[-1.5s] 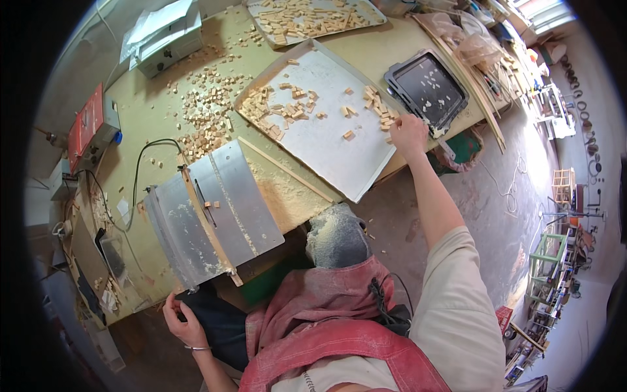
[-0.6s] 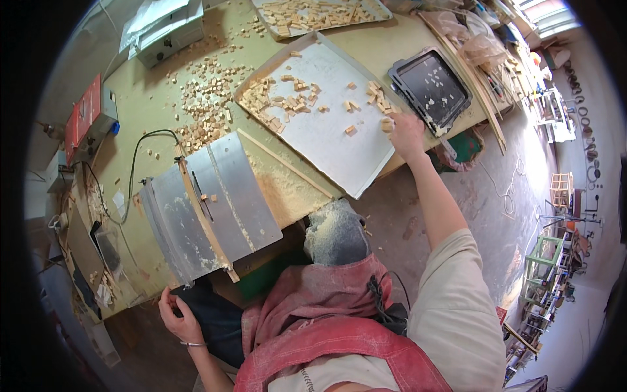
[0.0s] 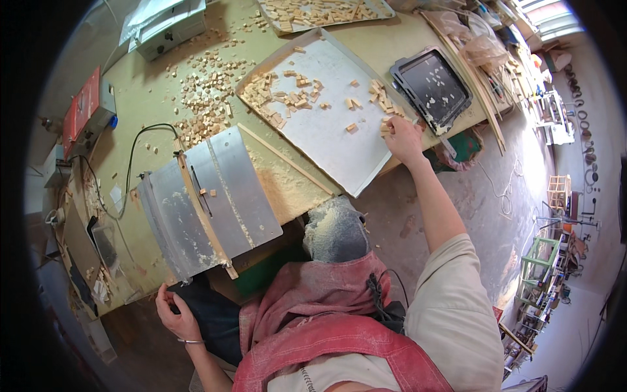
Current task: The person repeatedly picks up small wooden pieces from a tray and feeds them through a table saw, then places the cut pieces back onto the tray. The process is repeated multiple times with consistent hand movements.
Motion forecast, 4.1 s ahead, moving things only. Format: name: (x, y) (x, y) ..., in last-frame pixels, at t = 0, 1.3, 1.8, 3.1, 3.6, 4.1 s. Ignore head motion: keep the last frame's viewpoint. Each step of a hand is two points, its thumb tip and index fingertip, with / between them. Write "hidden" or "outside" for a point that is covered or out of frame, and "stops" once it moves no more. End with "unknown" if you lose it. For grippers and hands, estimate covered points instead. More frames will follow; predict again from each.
right hand: (391, 136)/(389, 127) (385, 117)/(388, 114) (391, 124)/(388, 123) (394, 115)/(393, 110) stops

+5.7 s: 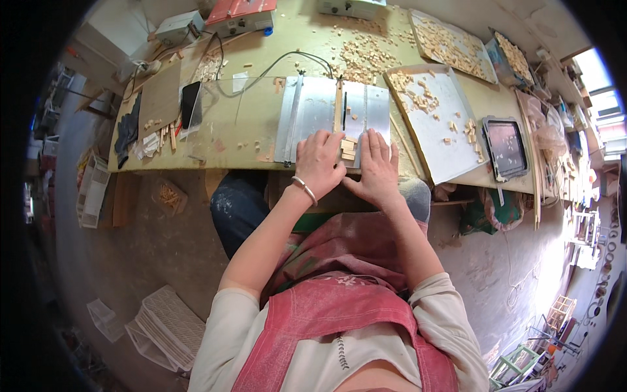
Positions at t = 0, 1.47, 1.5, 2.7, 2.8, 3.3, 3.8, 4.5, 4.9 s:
bunch of small wooden blocks: (348, 149) (342, 150) (342, 150) (340, 146) (341, 145) (340, 144) (333, 146) stops
left hand: (339, 163)/(342, 136) (338, 161)/(340, 140) (338, 161)/(340, 140) (335, 152)/(337, 132) (335, 153)/(337, 133) (336, 152)/(337, 134) (332, 153)/(336, 134) (337, 150)/(337, 144) (340, 147)/(338, 145)
right hand: (344, 177)/(366, 134) (351, 163)/(352, 163) (350, 163)/(351, 163) (351, 154)/(353, 139) (352, 156)/(357, 146) (350, 158)/(353, 154) (352, 158)/(352, 154) (355, 157)/(348, 150) (348, 158)/(351, 149)

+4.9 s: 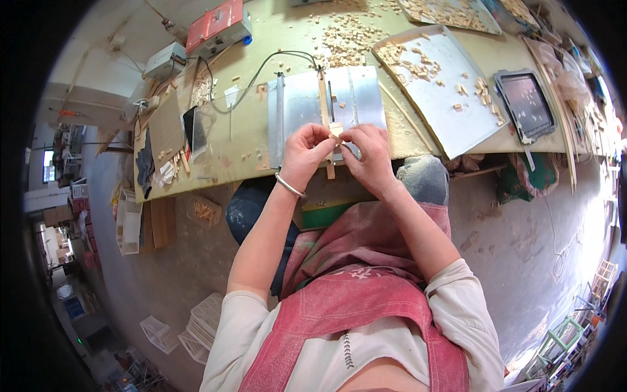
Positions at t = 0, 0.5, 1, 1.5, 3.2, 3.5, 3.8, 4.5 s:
bunch of small wooden blocks: (336, 132) (337, 137) (338, 135) (339, 136) (339, 135) (338, 133) (337, 127) (335, 114)
left hand: (333, 139)/(331, 138) (332, 156)/(324, 134) (334, 151)/(325, 126) (334, 147)/(330, 123) (334, 147)/(329, 126) (330, 144)/(327, 124) (329, 138)/(326, 118) (328, 124)/(326, 106)
right hand: (343, 149)/(343, 139) (348, 151)/(350, 149) (352, 142)/(353, 138) (348, 140)/(346, 135) (350, 146)/(346, 131) (349, 142)/(344, 126) (346, 138)/(343, 120) (345, 125)/(342, 107)

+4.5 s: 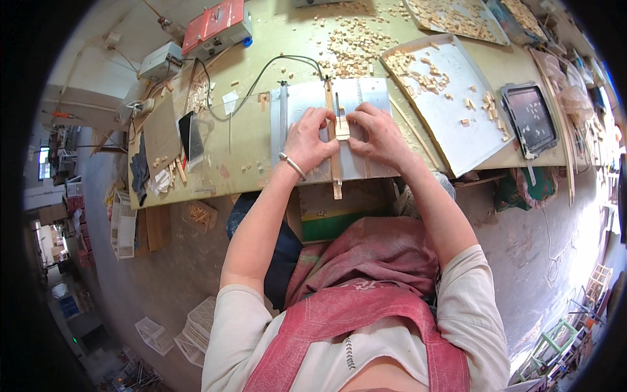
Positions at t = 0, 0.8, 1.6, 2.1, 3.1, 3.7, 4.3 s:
bunch of small wooden blocks: (342, 128) (345, 138) (342, 150) (341, 143) (340, 123) (339, 133) (345, 144)
left hand: (334, 139)/(332, 119) (337, 167)/(333, 147) (338, 160)/(334, 139) (336, 153)/(331, 136) (334, 135)/(330, 114) (336, 147)/(331, 127) (333, 180)/(330, 178)
right hand: (352, 140)/(349, 121) (354, 148)/(354, 129) (352, 162)/(351, 150) (352, 156)/(352, 155) (348, 137)/(350, 136) (385, 144)/(386, 142) (422, 145)/(423, 139)

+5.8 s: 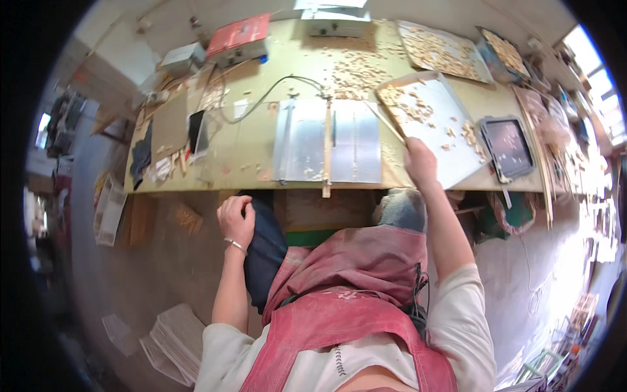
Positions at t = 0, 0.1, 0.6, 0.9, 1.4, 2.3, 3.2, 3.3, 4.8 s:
long thin wooden stick: (394, 130) (396, 133) (399, 160) stops
bunch of small wooden blocks: hidden hidden hidden hidden (469, 144) (466, 142) (455, 153) stops
right hand: (406, 150)/(404, 148) (404, 146)/(404, 144) (409, 172)/(410, 173) (431, 164)/(435, 161) (473, 156)/(479, 154) (462, 145)/(471, 144) (453, 161)/(464, 158) (451, 159)/(462, 155) (453, 150)/(462, 143)

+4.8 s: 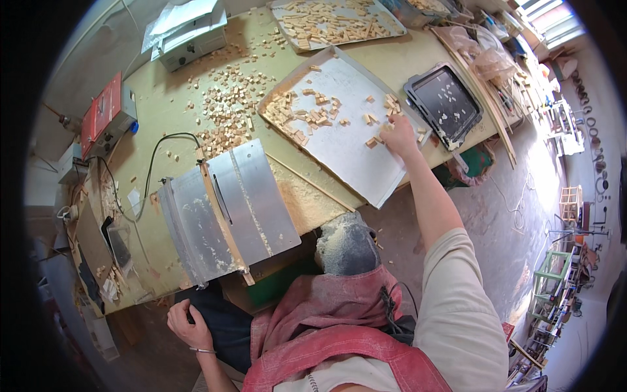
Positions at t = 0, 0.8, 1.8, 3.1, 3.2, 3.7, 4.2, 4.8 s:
bunch of small wooden blocks: (384, 133) (376, 160) (344, 199) (255, 225) (255, 225) (252, 228) stops
left hand: (190, 307)/(188, 303) (190, 307)/(187, 303) (192, 308)/(189, 304) (220, 294)/(208, 284) (239, 279)/(224, 264) (250, 248)/(239, 226) stops
right hand: (382, 132)/(390, 119) (381, 142)/(382, 136) (339, 213)/(346, 186) (264, 262)/(259, 210) (263, 260)/(256, 211) (267, 252)/(254, 214) (266, 244)/(251, 218) (262, 241)/(251, 226)

